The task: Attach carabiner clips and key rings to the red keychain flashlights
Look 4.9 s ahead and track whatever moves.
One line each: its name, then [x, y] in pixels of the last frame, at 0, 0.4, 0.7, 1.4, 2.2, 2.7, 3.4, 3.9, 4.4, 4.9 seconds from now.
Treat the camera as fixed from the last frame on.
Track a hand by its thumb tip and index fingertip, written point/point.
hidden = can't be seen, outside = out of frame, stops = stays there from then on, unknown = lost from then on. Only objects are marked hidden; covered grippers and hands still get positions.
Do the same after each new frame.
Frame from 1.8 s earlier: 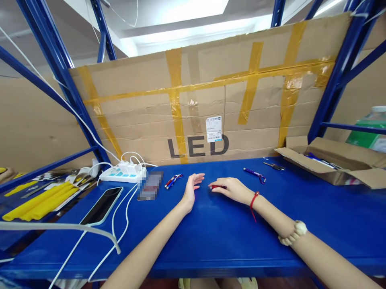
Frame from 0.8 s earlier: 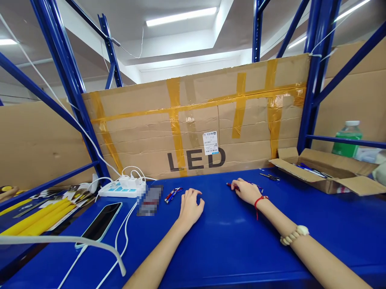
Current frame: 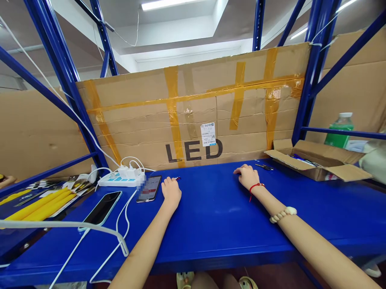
blue keychain flashlight: [189, 185] [199, 186] [211, 189] [208, 186] [219, 177] [220, 177] [218, 179] [220, 179] [240, 173] [245, 173]
red keychain flashlight: [168, 184] [168, 184] [168, 184] [168, 184] [168, 184] [168, 184] [168, 184] [168, 184] [187, 183] [206, 181]
left hand: [174, 187]/[175, 183] [198, 189]/[201, 185] [210, 191]/[210, 191] [207, 185]/[210, 187] [208, 164]/[211, 167] [193, 167]/[204, 170] [193, 168]/[202, 174] [199, 178]/[196, 180] [183, 181]/[178, 177] [210, 185]/[211, 181]
right hand: [241, 175]/[234, 174] [212, 190]/[207, 182] [209, 196]/[210, 195] [206, 187]/[207, 193] [213, 177]/[211, 177] [213, 179]/[212, 179] [211, 180]/[212, 181] [220, 181]/[216, 179] [238, 174]/[241, 172] [208, 182]/[207, 186]

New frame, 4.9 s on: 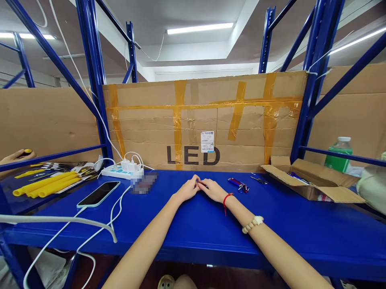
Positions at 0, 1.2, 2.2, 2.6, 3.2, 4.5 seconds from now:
red keychain flashlight: [198, 183] [204, 183] [206, 184] [206, 184] [205, 188] [193, 181]
left hand: [201, 187]/[202, 183] [190, 170]/[192, 173] [191, 174]/[196, 179] [193, 176]/[195, 182] [186, 171]/[195, 177] [196, 184]/[199, 184]
right hand: [199, 183]/[198, 187] [201, 180]/[198, 187] [201, 185]/[199, 186] [203, 184]/[201, 187] [201, 190]/[199, 191] [206, 209]/[205, 205]

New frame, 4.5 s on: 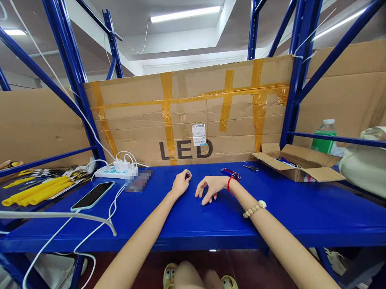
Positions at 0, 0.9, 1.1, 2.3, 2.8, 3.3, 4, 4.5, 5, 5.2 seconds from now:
right hand: [199, 200]/[198, 196] [200, 183]/[194, 180] [200, 178]/[198, 178] [194, 174]/[196, 176] [204, 180]/[212, 181] [201, 177]/[203, 177] [201, 180]/[203, 180] [202, 180]/[204, 180] [198, 172]/[197, 170] [195, 173]/[194, 173]

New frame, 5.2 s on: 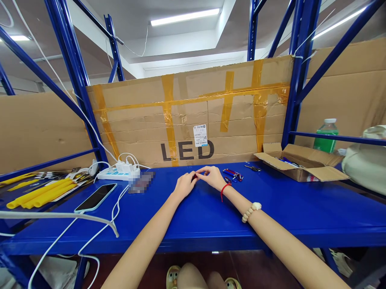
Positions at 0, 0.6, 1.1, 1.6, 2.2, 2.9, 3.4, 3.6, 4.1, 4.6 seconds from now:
red keychain flashlight: [194, 177] [191, 173] [188, 170] [190, 172] [187, 171] [189, 173] [187, 171] [189, 173] [190, 174] [186, 172]
red carabiner clip: hidden hidden hidden [204, 182] [204, 176] [203, 176] [204, 175] [205, 174] stops
small metal key ring: [196, 173] hidden hidden [197, 183] [198, 179] [198, 174] [198, 171] [199, 170] [198, 169] [195, 172]
left hand: [197, 177]/[197, 179] [195, 173]/[194, 175] [191, 169]/[193, 174] [194, 174]/[192, 174] [192, 172]/[191, 174] [196, 170]/[193, 174] [197, 169]/[191, 171] [203, 173]/[193, 173] [205, 173]/[194, 174] [195, 168]/[193, 174]
right hand: [197, 174]/[196, 174] [214, 175]/[215, 172] [204, 178]/[205, 178] [201, 185]/[199, 183] [198, 167]/[199, 172] [202, 172]/[197, 165] [200, 170]/[198, 165] [200, 167]/[198, 165] [199, 168]/[196, 168] [198, 172]/[197, 172]

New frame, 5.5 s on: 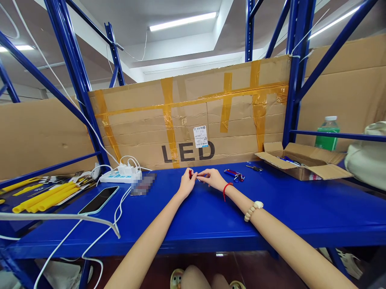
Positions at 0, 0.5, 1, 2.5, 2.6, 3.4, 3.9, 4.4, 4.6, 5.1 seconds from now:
right hand: [196, 178]/[196, 178] [197, 174]/[197, 178] [198, 175]/[196, 172] [199, 178]/[197, 177] [198, 178]/[197, 177] [198, 179]/[200, 185] [200, 174]/[200, 180] [201, 171]/[199, 175] stops

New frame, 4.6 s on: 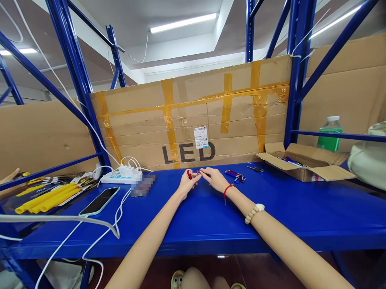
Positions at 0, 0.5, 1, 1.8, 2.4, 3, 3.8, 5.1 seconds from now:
red carabiner clip: [206, 173] [206, 175] [206, 174] [203, 183] stops
small metal key ring: [199, 172] [199, 172] [199, 172] [200, 176] [199, 173] [201, 175] [207, 166] [200, 169]
left hand: [203, 174]/[192, 175] [204, 175]/[192, 175] [203, 175]/[193, 175] [203, 174]/[192, 175] [203, 174]/[194, 173] [203, 174]/[194, 175] [195, 171]/[196, 172] [199, 172]/[203, 173]
right hand: [201, 172]/[198, 174] [201, 172]/[197, 176] [201, 172]/[196, 173] [202, 176]/[201, 179] [199, 171]/[197, 173] [200, 173]/[201, 175] [207, 166]/[205, 166] [199, 168]/[198, 170]

